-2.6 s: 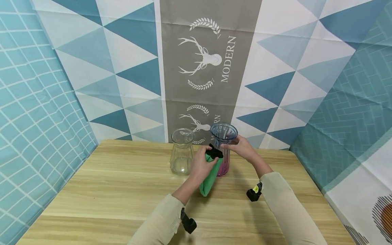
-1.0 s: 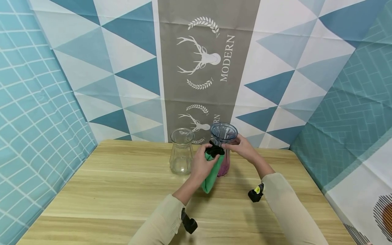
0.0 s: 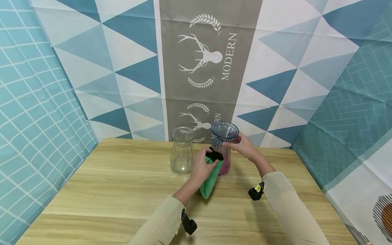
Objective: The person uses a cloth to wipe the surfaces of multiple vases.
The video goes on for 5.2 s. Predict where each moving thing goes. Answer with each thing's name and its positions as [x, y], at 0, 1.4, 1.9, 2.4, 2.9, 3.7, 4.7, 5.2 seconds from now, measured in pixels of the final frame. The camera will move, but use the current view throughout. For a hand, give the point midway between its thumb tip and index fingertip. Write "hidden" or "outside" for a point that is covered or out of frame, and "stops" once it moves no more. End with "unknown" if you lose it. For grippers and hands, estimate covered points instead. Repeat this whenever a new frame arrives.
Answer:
green cloth with black trim: [211, 178] [211, 179] [214, 175] [213, 177] [212, 181] [216, 177] [210, 181] [199, 182]
left hand: [212, 157] [213, 158] [214, 153] [214, 155] [213, 159] [217, 155] [210, 159] [201, 161]

